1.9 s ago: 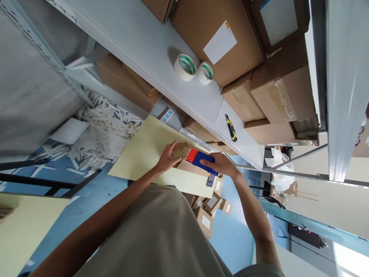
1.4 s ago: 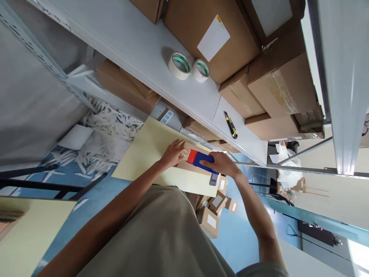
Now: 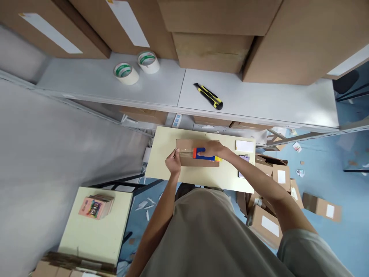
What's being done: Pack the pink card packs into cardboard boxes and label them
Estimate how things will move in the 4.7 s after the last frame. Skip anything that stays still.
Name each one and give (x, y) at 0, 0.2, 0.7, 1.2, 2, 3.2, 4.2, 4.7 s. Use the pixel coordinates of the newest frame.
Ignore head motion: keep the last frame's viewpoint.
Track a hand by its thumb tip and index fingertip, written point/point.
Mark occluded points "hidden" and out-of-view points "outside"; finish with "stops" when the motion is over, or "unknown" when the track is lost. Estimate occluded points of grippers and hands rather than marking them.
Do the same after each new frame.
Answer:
orange and blue tape dispenser: (206, 155) (217, 151) (241, 154) (234, 157) (264, 98) (254, 97) stops
small cardboard box: (193, 152) (197, 153) (197, 151) (197, 152) (205, 160) (195, 153) stops
left hand: (178, 150)/(180, 149) (178, 150)/(178, 150) (178, 149)/(179, 153) (178, 149)/(178, 150) (259, 134)/(265, 109) (181, 155)/(179, 153) (168, 155)/(171, 151) (198, 150)/(200, 147)
right hand: (197, 155)/(204, 154) (207, 154)/(218, 155) (235, 156)/(243, 153) (228, 158)/(225, 158) (257, 105)/(261, 102) (216, 152)/(216, 151) (218, 176)/(220, 174) (245, 162)/(243, 162)

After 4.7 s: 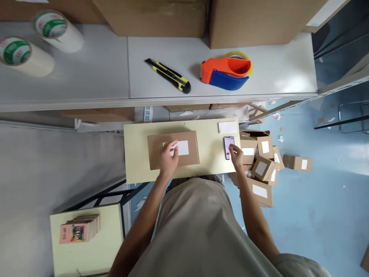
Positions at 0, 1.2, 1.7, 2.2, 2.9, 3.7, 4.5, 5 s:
white adhesive label: (228, 127) (228, 127) (227, 124) (212, 127) (212, 127) (211, 131) (173, 155) (133, 164)
left hand: (176, 147)/(178, 141) (220, 132)/(219, 129) (214, 120)/(215, 126) (209, 122)/(208, 128) (207, 122)/(208, 127) (207, 136)/(205, 138) (158, 173)/(161, 173) (128, 175)/(133, 176)
right hand: (230, 146)/(229, 145) (238, 127)/(235, 129) (230, 123)/(225, 127) (219, 122)/(220, 129) (217, 121)/(218, 128) (218, 121)/(219, 128) (177, 156)/(183, 159) (141, 167)/(146, 165)

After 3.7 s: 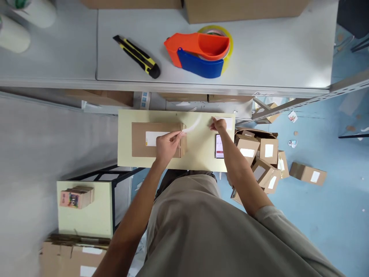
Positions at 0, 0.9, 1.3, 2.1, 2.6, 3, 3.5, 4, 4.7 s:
white adhesive label: (192, 126) (136, 147) (98, 151) (80, 156) (72, 154) (91, 155) (121, 155) (141, 158) (157, 154)
label backing strip: hidden hidden hidden hidden (106, 144) (72, 120) hidden hidden hidden
left hand: (183, 132)/(184, 133) (118, 164)/(127, 164) (91, 161)/(99, 163) (77, 163)/(85, 166) (99, 146)/(103, 146) (90, 129)/(79, 126) (127, 164)/(121, 147) (136, 162)/(135, 149) (142, 154)/(141, 144)
right hand: (211, 116)/(211, 124) (137, 150)/(149, 153) (104, 155)/(112, 153) (77, 164)/(79, 163) (82, 160)/(88, 164) (92, 159)/(105, 161) (119, 155)/(127, 158) (144, 155)/(145, 152) (165, 153)/(171, 156)

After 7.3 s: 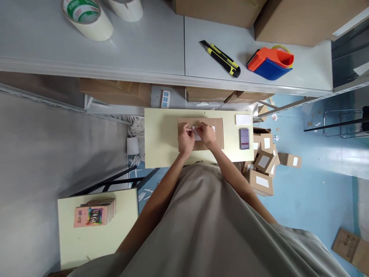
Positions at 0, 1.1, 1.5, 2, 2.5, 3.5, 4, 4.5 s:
small cardboard box: (201, 134) (201, 134) (201, 134) (201, 134) (209, 135) (244, 190) (276, 170) (285, 148)
white adhesive label: (197, 133) (196, 133) (199, 133) (197, 133) (209, 128) (260, 152) (285, 165) (298, 142)
left hand: (192, 131)/(190, 123) (191, 139)/(192, 127) (191, 135)/(190, 126) (173, 148)/(169, 142) (190, 152)/(187, 151) (230, 193)/(228, 190) (284, 188)/(276, 190) (295, 168)/(292, 166)
right hand: (198, 128)/(197, 130) (193, 133)/(197, 136) (200, 136)/(203, 137) (227, 146)/(225, 145) (233, 150)/(230, 142) (273, 198)/(266, 192) (300, 172)/(297, 168) (312, 149)/(309, 146)

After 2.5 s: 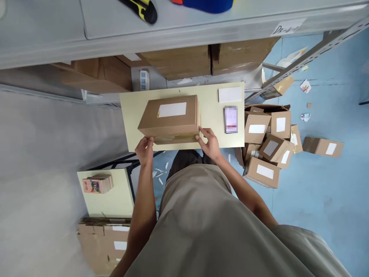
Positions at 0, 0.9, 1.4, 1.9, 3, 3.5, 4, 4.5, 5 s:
small cardboard box: (170, 119) (223, 180) (272, 160) (294, 130) (287, 130) stops
white adhesive label: (172, 110) (238, 135) (270, 147) (295, 117) (283, 121) stops
left hand: (152, 138)/(152, 137) (203, 183)/(202, 180) (271, 186)/(262, 185) (299, 160)/(295, 157) (224, 176)/(225, 167) (128, 226)/(137, 207) (82, 234)/(96, 219) (92, 200)/(97, 197) (95, 196)/(99, 193)
right hand: (197, 136)/(196, 126) (251, 195)/(247, 187) (305, 166)/(303, 160) (339, 133)/(337, 128) (248, 158)/(244, 151) (142, 201)/(144, 191) (90, 206)/(95, 202) (89, 187)/(89, 182) (97, 187)/(98, 186)

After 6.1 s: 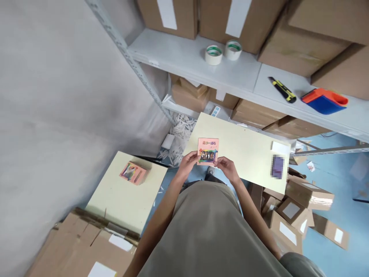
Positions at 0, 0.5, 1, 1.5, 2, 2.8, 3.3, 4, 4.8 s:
pink card pack: (208, 152) (236, 142) (241, 146) (238, 144) (239, 144) (236, 143) (233, 145) (233, 139) (198, 131)
left hand: (202, 156)/(202, 153) (238, 147)/(235, 145) (240, 145)/(233, 143) (244, 148)/(241, 146) (237, 144)/(233, 143) (233, 143)/(229, 143) (230, 138)/(226, 147) (236, 148)/(240, 142) (200, 133)/(202, 134)
right hand: (214, 162)/(216, 163) (239, 148)/(236, 145) (253, 146)/(247, 145) (243, 144)/(239, 143) (252, 142)/(244, 141) (248, 142)/(245, 140) (244, 143)/(242, 149) (231, 143)/(230, 144) (198, 136)/(194, 136)

